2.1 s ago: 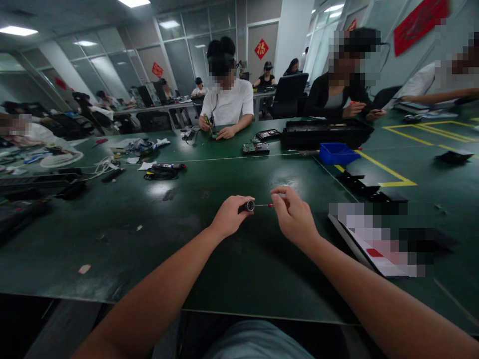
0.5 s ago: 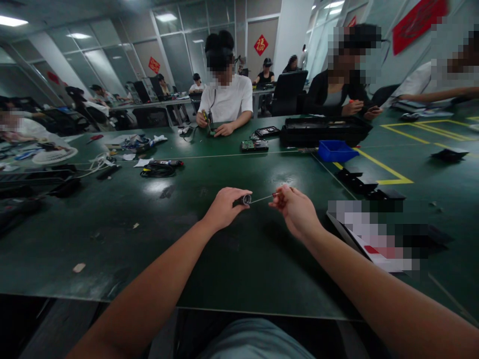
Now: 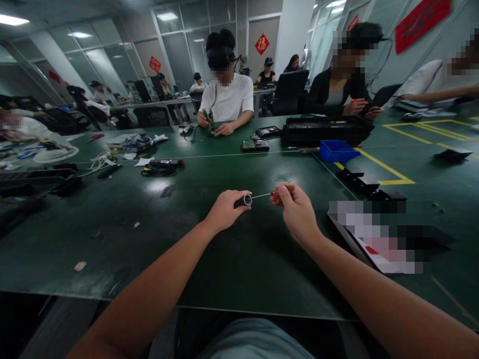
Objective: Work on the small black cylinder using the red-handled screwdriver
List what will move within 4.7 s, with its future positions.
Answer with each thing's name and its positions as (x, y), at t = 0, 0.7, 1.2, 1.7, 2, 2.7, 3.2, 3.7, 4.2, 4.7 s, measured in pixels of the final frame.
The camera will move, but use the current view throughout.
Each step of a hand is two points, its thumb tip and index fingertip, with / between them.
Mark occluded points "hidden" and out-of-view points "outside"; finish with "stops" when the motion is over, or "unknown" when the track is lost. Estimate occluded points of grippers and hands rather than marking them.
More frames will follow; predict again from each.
small black cylinder: (244, 200) (243, 201) (242, 200) (243, 199) (241, 199) (243, 204) (242, 203) (241, 200) (233, 193) (242, 207)
left hand: (250, 207)/(252, 194) (248, 206)/(251, 195) (247, 206)/(251, 194) (247, 205)/(252, 192) (246, 205)/(251, 193) (247, 209)/(251, 196) (247, 210)/(252, 197) (245, 207)/(248, 196) (242, 194)/(240, 191) (247, 211)/(247, 208)
right hand: (278, 185)/(274, 189) (269, 194)/(268, 196) (273, 192)/(265, 195) (281, 182)/(275, 190) (282, 183)/(277, 188) (272, 192)/(269, 194) stops

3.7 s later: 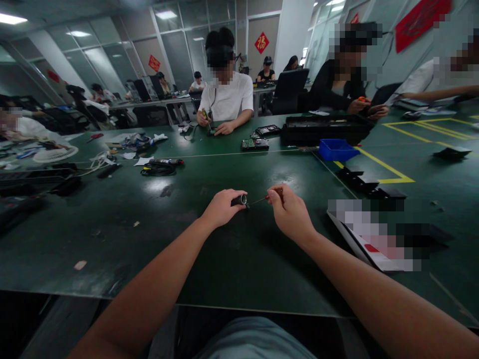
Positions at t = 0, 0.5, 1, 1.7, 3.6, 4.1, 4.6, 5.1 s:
small black cylinder: (240, 199) (232, 192) (241, 206) (190, 194) hidden hidden hidden hidden
small black cylinder: hidden hidden hidden hidden hidden (188, 189) (249, 205) (242, 198)
small round metal insert: hidden hidden hidden hidden hidden hidden (250, 205) (245, 197)
left hand: (245, 206)/(248, 195) (242, 193)/(239, 190) (247, 210)/(247, 207) (194, 183)/(197, 182) (65, 214)/(62, 206) (189, 184)/(192, 178) (251, 210)/(258, 201) (247, 204)/(249, 192)
right hand: (270, 192)/(268, 195) (271, 191)/(268, 194) (271, 192)/(267, 194) (270, 191)/(266, 195) (267, 193)/(264, 197) (262, 195)/(261, 200) (259, 200)/(257, 199) (269, 193)/(266, 193)

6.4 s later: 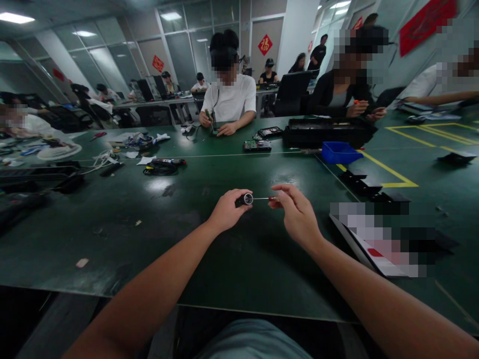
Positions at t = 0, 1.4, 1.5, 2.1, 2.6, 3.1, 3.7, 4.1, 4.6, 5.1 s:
right hand: (279, 190)/(270, 190) (285, 185)/(278, 191) (283, 186)/(277, 191) (282, 185)/(277, 192) (274, 193)/(271, 196) (280, 190)/(275, 192) (289, 183)/(282, 189) (278, 190)/(274, 193) (275, 196)/(270, 194) (280, 189)/(274, 192)

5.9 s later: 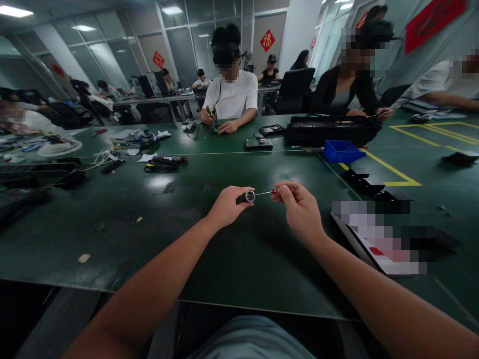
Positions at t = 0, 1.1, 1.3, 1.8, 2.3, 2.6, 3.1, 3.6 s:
small black cylinder: (246, 197) (247, 200) (246, 199) (247, 197) (239, 188) (243, 193) (263, 214) (208, 190)
small round metal insert: (250, 196) (251, 200) (250, 198) (251, 197) (265, 216) (265, 216) hidden hidden
left hand: (253, 204)/(255, 191) (252, 205)/(256, 194) (251, 205)/(255, 193) (252, 202)/(257, 191) (245, 193)/(245, 180) (254, 195)/(250, 192) (268, 220)/(265, 215) (217, 180)/(217, 184)
right hand: (281, 185)/(276, 188) (277, 189)/(274, 195) (276, 188)/(275, 189) (290, 179)/(284, 189) (288, 181)/(283, 184) stops

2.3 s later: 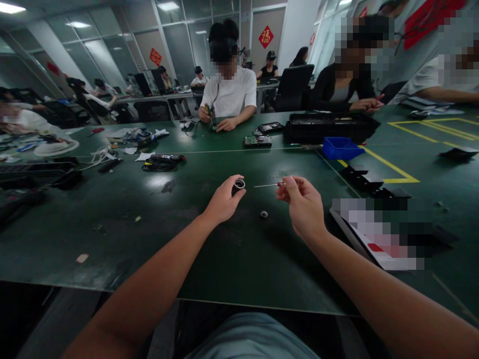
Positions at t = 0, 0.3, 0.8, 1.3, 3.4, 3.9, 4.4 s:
red-handled screwdriver: (279, 184) (278, 185) (278, 184) (278, 185) (268, 198) stops
small black cylinder: (238, 186) (241, 191) (262, 212) (206, 188) hidden hidden hidden
left hand: (244, 191)/(244, 178) (253, 193)/(249, 190) (267, 218)/(264, 213) (215, 179)/(215, 182) unknown
right hand: (287, 178)/(281, 182) (285, 179)/(280, 183) (285, 179)/(278, 181) (284, 180)/(277, 182) (270, 187)/(268, 196) stops

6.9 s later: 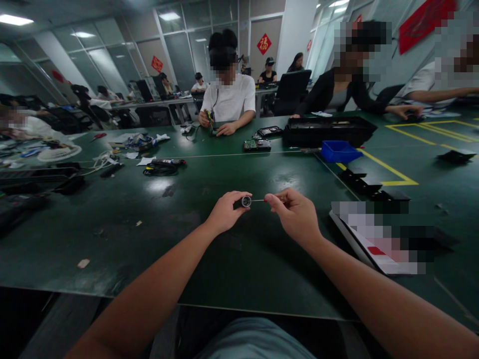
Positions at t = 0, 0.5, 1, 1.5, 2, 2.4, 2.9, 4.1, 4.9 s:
right hand: (267, 195)/(272, 206) (268, 201)/(263, 199) (271, 198)/(266, 200) (276, 189)/(270, 192) (280, 185)/(275, 190) (276, 190)/(271, 193) (267, 197)/(268, 199) (273, 192)/(268, 195) (279, 190)/(274, 194)

